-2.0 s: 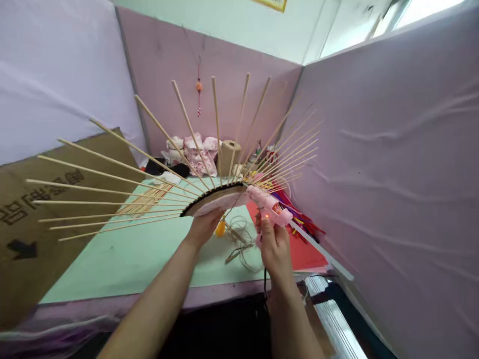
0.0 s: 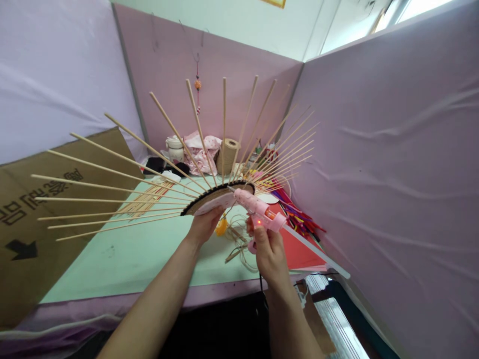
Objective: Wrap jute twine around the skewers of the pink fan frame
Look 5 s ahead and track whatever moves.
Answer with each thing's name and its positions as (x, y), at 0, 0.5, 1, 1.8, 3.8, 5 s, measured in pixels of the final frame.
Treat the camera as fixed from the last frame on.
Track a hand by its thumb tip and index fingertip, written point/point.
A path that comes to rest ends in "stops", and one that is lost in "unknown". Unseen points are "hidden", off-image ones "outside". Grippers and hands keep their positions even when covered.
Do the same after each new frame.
pink fan frame with wooden skewers: (216, 198) (200, 189) (201, 189) (194, 190) (218, 199) (217, 208)
pink hot glue gun: (259, 210) (272, 201) (266, 211) hidden hidden hidden
length of jute twine: (239, 242) (239, 242) (239, 242) (231, 245) hidden (165, 265)
left hand: (240, 204)/(238, 195) (221, 193)/(212, 187) (221, 192)/(214, 187) (217, 190)/(210, 186) (243, 197)/(237, 192) (238, 209)/(234, 204)
right hand: (271, 223)/(264, 220) (288, 203)/(292, 201) (247, 196)/(247, 197) (229, 200)/(226, 196) unknown

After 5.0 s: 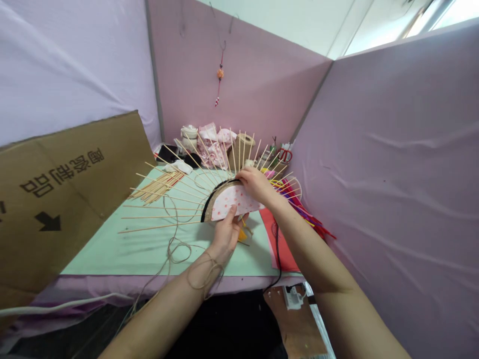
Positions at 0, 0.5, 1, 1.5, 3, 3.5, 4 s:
right hand: (255, 175)/(249, 178) (267, 179)/(255, 176) (263, 179)/(254, 177) (271, 177)/(260, 164) (260, 182)/(251, 173) (266, 178)/(259, 164) (258, 183)/(248, 172)

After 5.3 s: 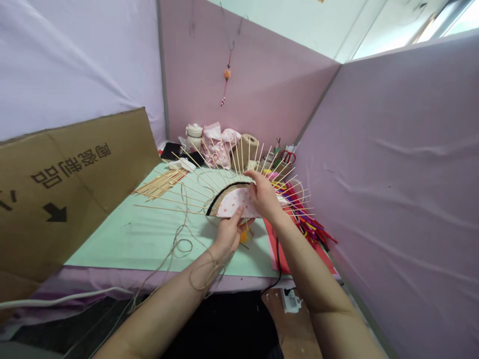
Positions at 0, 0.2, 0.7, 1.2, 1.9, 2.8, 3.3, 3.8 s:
pink fan frame with wooden skewers: (235, 200) (235, 201) (236, 197) (235, 197) (235, 195) (233, 194) (230, 193) (219, 183)
pink hot glue gun: hidden hidden hidden hidden hidden (280, 211) (275, 206) (272, 205)
length of jute twine: (183, 244) (183, 245) (182, 243) (182, 245) (183, 242) (181, 243) (178, 243) (162, 250)
left hand: (258, 204)/(257, 198) (259, 204)/(256, 198) (257, 203)/(254, 198) (256, 202)/(253, 196) (256, 202)/(251, 195) (256, 201)/(251, 192) (250, 198)/(243, 192) (239, 191)/(233, 186)
right hand: (268, 182)/(259, 171) (265, 187)/(256, 178) (279, 182)/(273, 168) (278, 185)/(274, 170) (285, 185)/(284, 170) (268, 187)/(263, 171) (293, 200)/(300, 198) (285, 205)/(294, 202)

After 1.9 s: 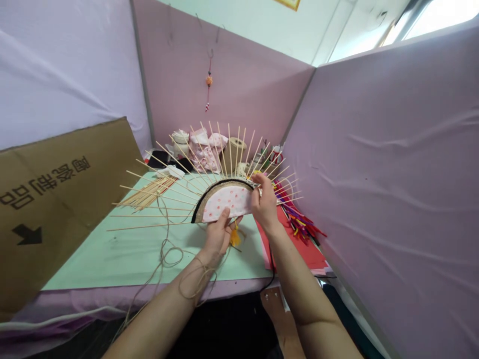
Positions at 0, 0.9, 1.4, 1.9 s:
pink fan frame with wooden skewers: (224, 200) (221, 200) (218, 199) (207, 191)
length of jute twine: (171, 254) (169, 255) (166, 256) (148, 265)
left hand: (245, 206)/(240, 199) (245, 205)/(240, 197) (239, 203)/(232, 197) (227, 197)/(221, 192)
right hand: (272, 187)/(270, 172) (256, 190)/(250, 174) (283, 200)/(290, 198) (276, 206)/(285, 202)

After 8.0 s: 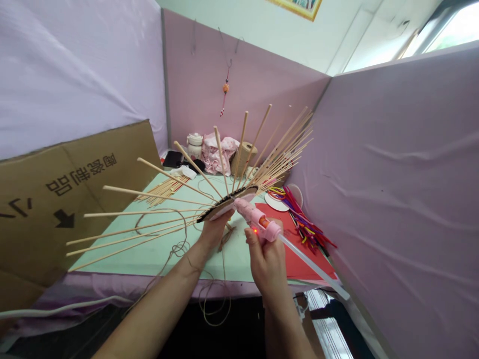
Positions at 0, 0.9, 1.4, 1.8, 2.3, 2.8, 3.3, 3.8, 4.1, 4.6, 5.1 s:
pink fan frame with wooden skewers: hidden (218, 194) (220, 197) (221, 199) (222, 200) stops
pink hot glue gun: (257, 219) (270, 214) (266, 218) stops
right hand: (267, 225)/(268, 223) (288, 218)/(294, 212) (252, 194)/(249, 182) (242, 188)/(238, 176) (244, 185)/(242, 175) (243, 189)/(237, 180) (245, 187)/(241, 179) (243, 191)/(236, 181) (241, 191)/(235, 183) (251, 194)/(243, 178) (243, 195)/(234, 184)

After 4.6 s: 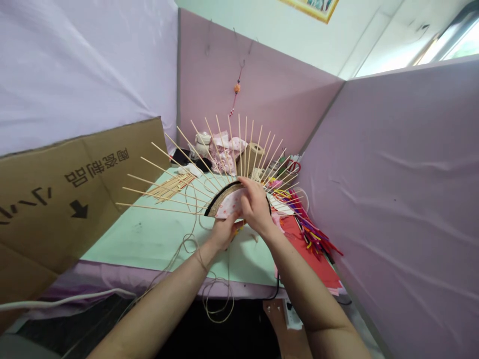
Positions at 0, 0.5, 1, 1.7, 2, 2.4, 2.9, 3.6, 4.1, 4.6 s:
right hand: (260, 194)/(252, 177) (251, 195)/(243, 183) (260, 191)/(251, 178) (251, 193)/(244, 186) (258, 195)/(250, 181) (267, 190)/(264, 171) (270, 188)/(271, 166) (264, 189)/(258, 169) (262, 189)/(255, 171) (260, 190)/(252, 173)

